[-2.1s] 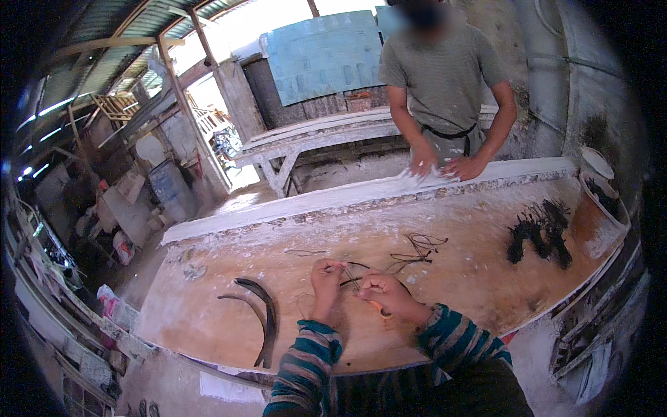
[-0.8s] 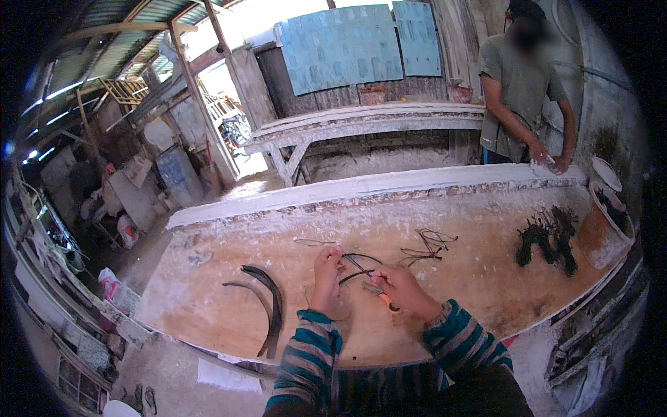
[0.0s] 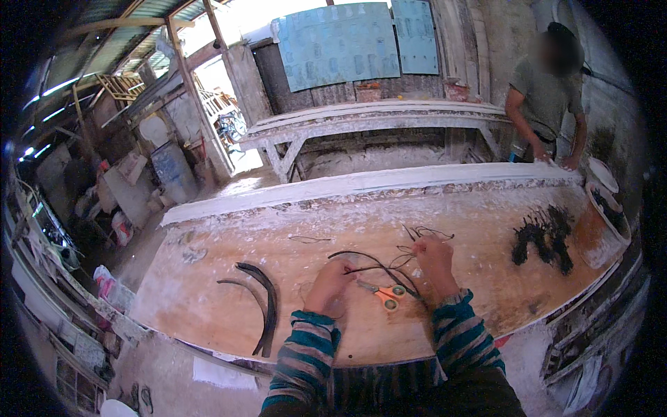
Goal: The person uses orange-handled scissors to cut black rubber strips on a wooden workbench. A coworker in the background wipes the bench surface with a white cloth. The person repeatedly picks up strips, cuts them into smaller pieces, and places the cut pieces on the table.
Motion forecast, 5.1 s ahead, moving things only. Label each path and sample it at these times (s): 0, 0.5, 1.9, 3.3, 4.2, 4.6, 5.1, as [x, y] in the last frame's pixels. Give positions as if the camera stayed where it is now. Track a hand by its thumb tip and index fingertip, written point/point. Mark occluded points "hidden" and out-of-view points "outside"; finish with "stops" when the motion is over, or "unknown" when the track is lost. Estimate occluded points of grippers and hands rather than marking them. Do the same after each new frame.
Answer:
black rubber strip: [366, 268] [378, 250] [377, 242] [386, 234] [360, 232] [364, 230] [358, 232]
left hand: [357, 275]/[353, 272] [349, 259]/[347, 257] [336, 258]/[335, 254] [376, 264]/[378, 263] stops
right hand: [416, 248]/[419, 246] [401, 263]/[404, 257] [424, 238]/[419, 229] [383, 269]/[384, 269] [380, 272]/[380, 270] [378, 282]/[377, 276] [378, 278]/[376, 272]

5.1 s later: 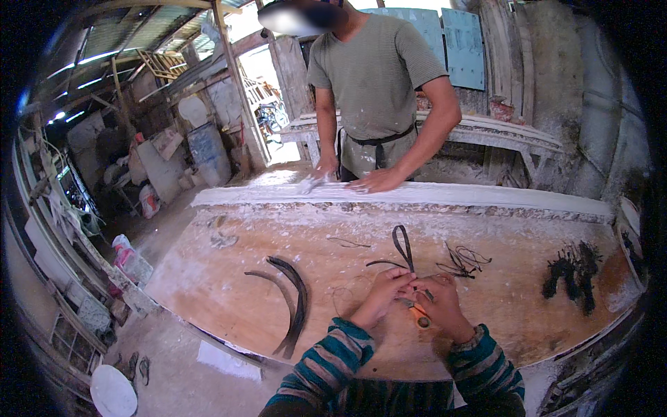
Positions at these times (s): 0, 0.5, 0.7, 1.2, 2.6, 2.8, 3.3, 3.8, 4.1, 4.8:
black rubber strip: [402, 243] [408, 248] [402, 250] [414, 278] [415, 251] [418, 250] [435, 255] [435, 266] [436, 265] [424, 282]
left hand: [410, 275]/[414, 276] [416, 280]/[418, 282] [418, 278]/[417, 283] [419, 284]/[416, 282] [414, 281]/[413, 280] [414, 279]/[414, 278] [412, 282]/[412, 276] [416, 282]/[416, 273] [413, 280]/[412, 275] [416, 287]/[419, 284]
right hand: [416, 294]/[415, 287] [423, 285]/[423, 283] [428, 279]/[426, 281] [427, 279]/[423, 282] [424, 283]/[422, 282] [425, 283]/[424, 281] [422, 290]/[420, 285] [426, 284]/[426, 280] [423, 284]/[423, 280] [427, 279]/[426, 281]

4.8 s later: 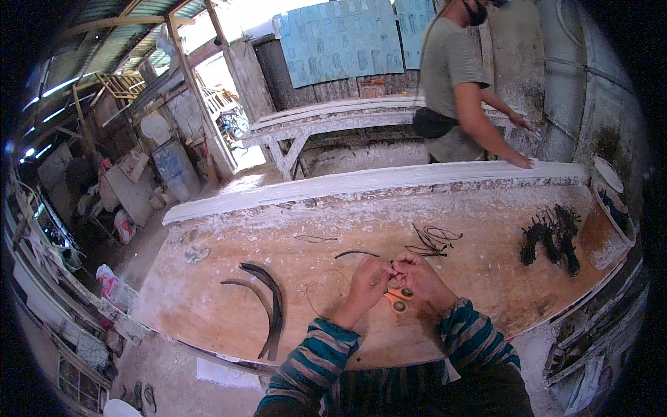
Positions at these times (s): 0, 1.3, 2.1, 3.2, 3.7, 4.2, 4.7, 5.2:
black rubber strip: [393, 267] [399, 252] [388, 265] [389, 256] [388, 256] [379, 257] [394, 249] [387, 258]
left hand: [386, 273]/[388, 270] [383, 270]/[384, 265] [384, 268]/[387, 263] [381, 264]/[379, 263] [379, 265]/[379, 262] [374, 263]/[373, 258] [372, 264]/[371, 258] [380, 266]/[381, 259]
right hand: [396, 263]/[395, 265] [390, 270]/[390, 266] [389, 271]/[390, 272] [389, 268]/[385, 267] [389, 266]/[385, 265] [382, 262]/[380, 261] [383, 264]/[382, 263] [388, 264]/[386, 265]

